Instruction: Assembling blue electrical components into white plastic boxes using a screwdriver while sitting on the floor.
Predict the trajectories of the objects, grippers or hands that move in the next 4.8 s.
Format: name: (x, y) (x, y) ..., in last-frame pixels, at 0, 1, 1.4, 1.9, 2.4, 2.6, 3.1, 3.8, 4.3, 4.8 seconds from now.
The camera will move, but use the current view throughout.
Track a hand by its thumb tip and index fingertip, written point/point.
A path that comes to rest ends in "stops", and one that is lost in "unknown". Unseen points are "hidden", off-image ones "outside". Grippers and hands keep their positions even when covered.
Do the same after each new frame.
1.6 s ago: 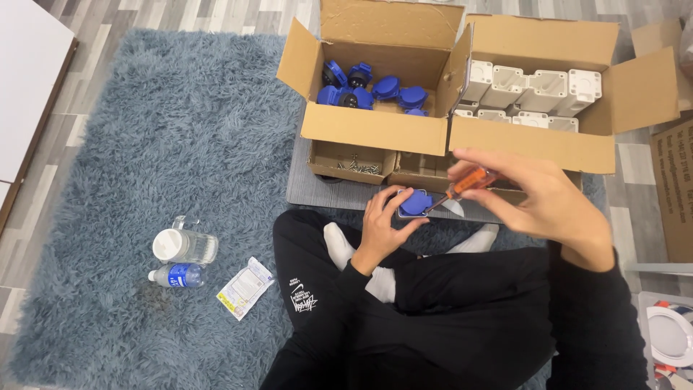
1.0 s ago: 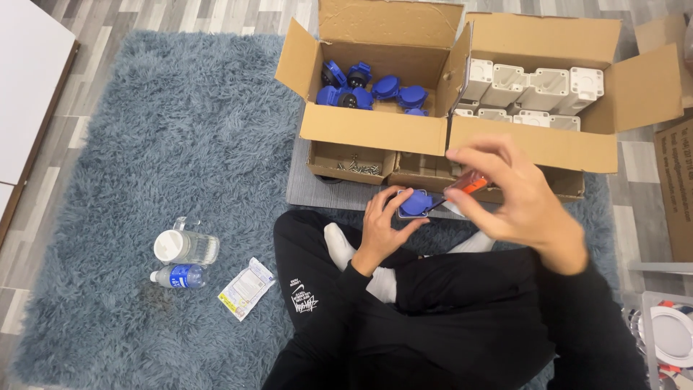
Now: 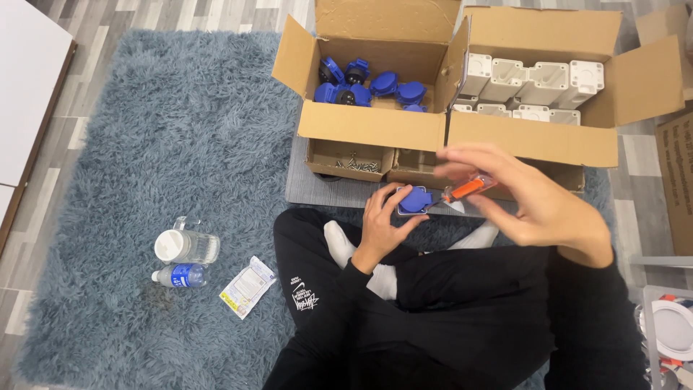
orange-handled screwdriver: (461, 192) (457, 188) (455, 188) (457, 185) (453, 161) (417, 148) (413, 152) (483, 237) (476, 259) (469, 258)
small metal screw: hidden hidden hidden hidden hidden hidden hidden (373, 212) (385, 239) (381, 245)
left hand: (426, 218)/(410, 187) (427, 219)/(410, 188) (428, 220)/(410, 189) (427, 217)/(410, 189) (415, 218)/(411, 189) (415, 215)/(413, 184) (418, 216)/(415, 187) (374, 228)/(369, 206) (382, 252)/(384, 240) (377, 251)/(379, 243)
right hand: (475, 206)/(448, 157) (475, 200)/(447, 170) (457, 200)/(450, 163) (450, 184)/(464, 147) (464, 162)/(496, 146) (416, 156)/(436, 138) (412, 155)/(431, 139) (508, 248)/(540, 239) (503, 269)/(526, 256) (496, 268)/(517, 255)

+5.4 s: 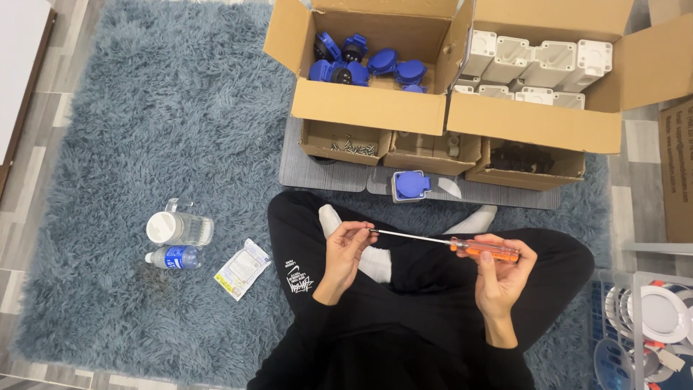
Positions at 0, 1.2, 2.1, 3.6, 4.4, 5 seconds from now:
orange-handled screwdriver: (459, 245) (364, 209) (412, 174) (410, 177) (401, 172) (399, 169)
left hand: (364, 233)/(365, 226) (381, 225)/(351, 177) (424, 188)/(418, 152) (418, 185)/(427, 153) (416, 180)/(426, 150) (409, 178)/(420, 146)
right hand: (484, 257)/(506, 244) (421, 216)/(442, 188) (410, 212)/(426, 190) (399, 208)/(424, 187) stops

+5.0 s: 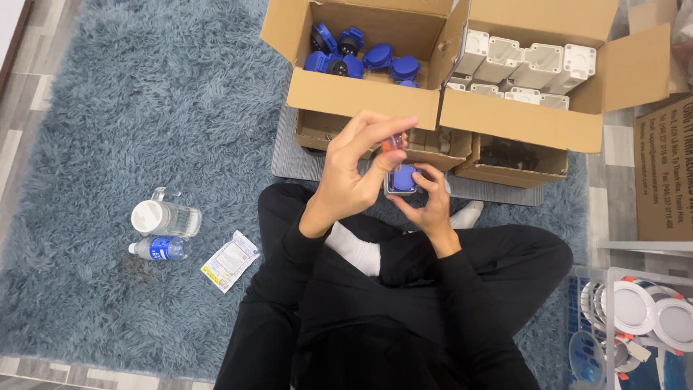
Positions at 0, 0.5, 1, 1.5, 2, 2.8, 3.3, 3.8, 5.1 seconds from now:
orange-handled screwdriver: (394, 145) (397, 148) (395, 151) (401, 154) (401, 153) (399, 153) (400, 150) (407, 155) (411, 160)
left hand: (404, 154)/(416, 122) (403, 151)/(418, 122) (396, 145)/(417, 120) (401, 148)/(425, 124) (394, 145)/(420, 122) (413, 161)/(420, 126) (410, 157)/(423, 127) (407, 158)/(427, 133) (416, 161)/(438, 138)

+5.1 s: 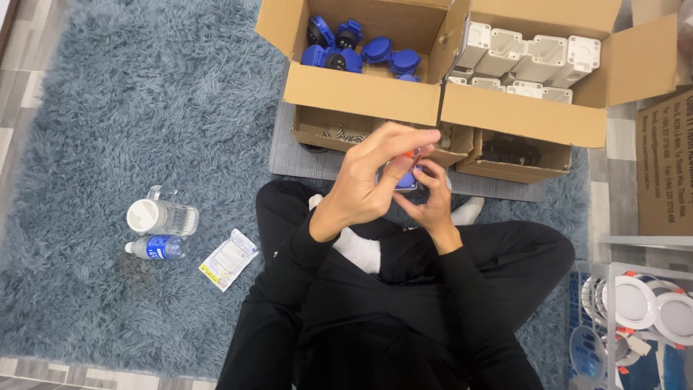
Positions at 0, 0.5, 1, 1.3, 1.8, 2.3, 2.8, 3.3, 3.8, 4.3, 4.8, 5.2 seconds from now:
orange-handled screwdriver: (412, 156) (409, 158) (408, 162) (412, 158) (409, 159) (409, 155) (405, 163) (413, 164) (337, 136) (307, 123) (314, 120) (286, 149)
left hand: (416, 158)/(439, 133) (422, 166)/(433, 131) (424, 166)/(431, 133) (412, 157)/(438, 130) (408, 154)/(432, 128) (410, 156)/(428, 128) (419, 175)/(426, 131) (419, 177)/(428, 137) (354, 149)/(308, 103) (318, 130)/(278, 111) (324, 126)/(296, 108) (299, 151)/(238, 138)

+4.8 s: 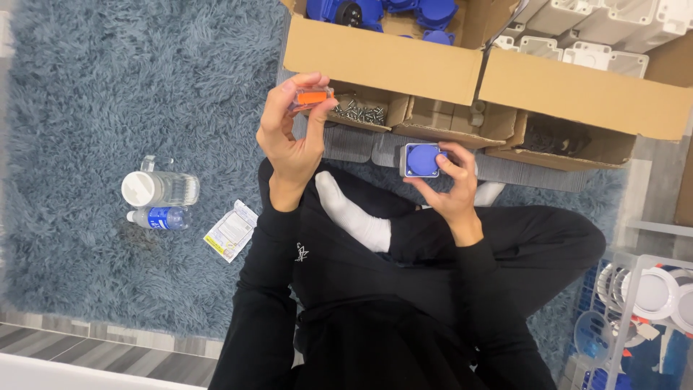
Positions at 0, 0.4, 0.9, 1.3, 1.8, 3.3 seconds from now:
orange-handled screwdriver: (319, 97) (282, 151) (331, 216) (333, 214) (339, 211) (326, 159)
small metal screw: hidden hidden (415, 223) (411, 222) (414, 223) (382, 165)
left hand: (333, 101)/(294, 87) (300, 150)/(214, 145) (324, 224)/(257, 189) (327, 218)/(270, 183) (332, 213)/(276, 178) (335, 167)/(266, 128)
right hand: (408, 177)/(439, 158) (411, 178)/(443, 158) (411, 222)/(409, 204) (407, 227)/(406, 216) (416, 225)/(420, 220) (408, 171)/(428, 159)

